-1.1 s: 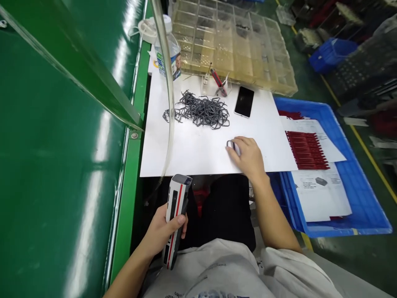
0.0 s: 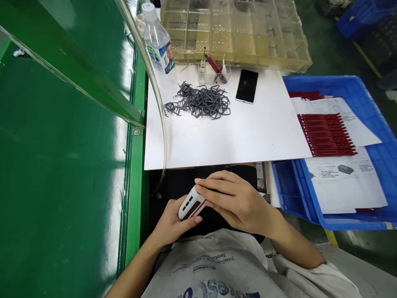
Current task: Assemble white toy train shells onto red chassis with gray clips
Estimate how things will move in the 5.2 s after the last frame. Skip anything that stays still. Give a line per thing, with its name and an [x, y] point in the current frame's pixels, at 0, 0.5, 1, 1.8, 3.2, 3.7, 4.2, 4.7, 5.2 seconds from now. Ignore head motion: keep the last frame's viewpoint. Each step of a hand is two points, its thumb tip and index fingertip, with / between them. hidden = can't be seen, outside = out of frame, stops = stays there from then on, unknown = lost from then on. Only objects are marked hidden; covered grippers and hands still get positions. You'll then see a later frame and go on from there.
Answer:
white toy train car with red stripe: [192, 205] [201, 211] [208, 213] [108, 246] [189, 205] [197, 205] [203, 208] [211, 217] [215, 227]
gray U-shaped clip: hidden hidden hidden hidden [211, 133] [202, 184] hidden hidden hidden
left hand: [203, 216]/[198, 212] [210, 221]/[200, 221] [217, 221]/[204, 221] unknown
right hand: [207, 201]/[191, 189] [222, 209]/[210, 189] [227, 208]/[227, 182] [214, 230]/[207, 217] [210, 133]/[208, 128] [206, 187]/[193, 180] [221, 204]/[210, 191] [245, 216]/[232, 202] [240, 241]/[264, 225]

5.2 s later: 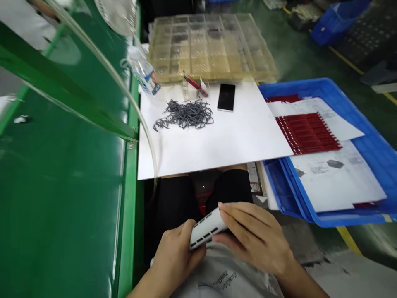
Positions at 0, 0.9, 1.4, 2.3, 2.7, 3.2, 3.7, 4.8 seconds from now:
white toy train car with red stripe: [205, 230] [158, 236] hidden hidden hidden [45, 276] [45, 276] hidden
red train chassis: hidden hidden hidden [292, 153] [216, 141] [212, 148] [197, 149] [196, 151]
left hand: [197, 239]/[198, 233] [154, 235]/[156, 232] unknown
right hand: [213, 234]/[217, 210] [183, 227]/[180, 208] [315, 155]/[308, 149] [295, 170]/[299, 179] [221, 151]/[227, 149] [223, 148]/[221, 142] [277, 71]/[259, 88] [251, 76]/[248, 94]

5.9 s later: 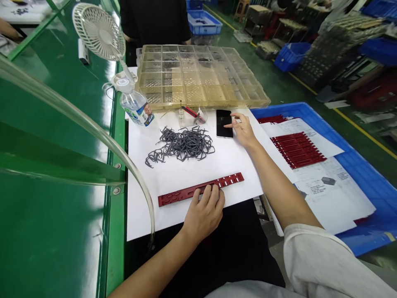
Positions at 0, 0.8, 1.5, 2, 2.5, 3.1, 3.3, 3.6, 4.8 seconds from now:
right hand: [234, 120]/[226, 125] [250, 111]/[236, 119] [248, 110]/[239, 121] [247, 110]/[238, 122] [247, 110]/[238, 122] [248, 110]/[237, 121] [249, 110]/[236, 121] [247, 109]/[237, 121] [241, 113]/[235, 124]

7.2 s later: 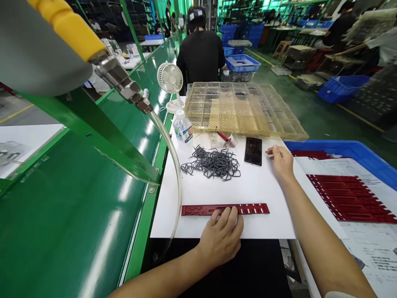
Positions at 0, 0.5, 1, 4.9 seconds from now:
white toy train shell with red stripe: [154, 95] [154, 95] [154, 95] [100, 281]
left hand: [238, 233]/[240, 216] [237, 232]/[239, 217] [237, 232]/[240, 218] outside

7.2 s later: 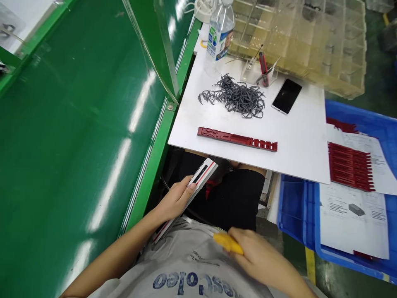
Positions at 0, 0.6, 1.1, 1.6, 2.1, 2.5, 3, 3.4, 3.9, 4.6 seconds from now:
white toy train shell with red stripe: [185, 197] [187, 202] [193, 205] [201, 208] [209, 202] [194, 208] [234, 177] [269, 148] [270, 144] [265, 143]
left hand: [196, 183]/[199, 187] [183, 188]/[201, 195] unknown
right hand: [231, 241]/[234, 246] outside/[384, 60] unknown

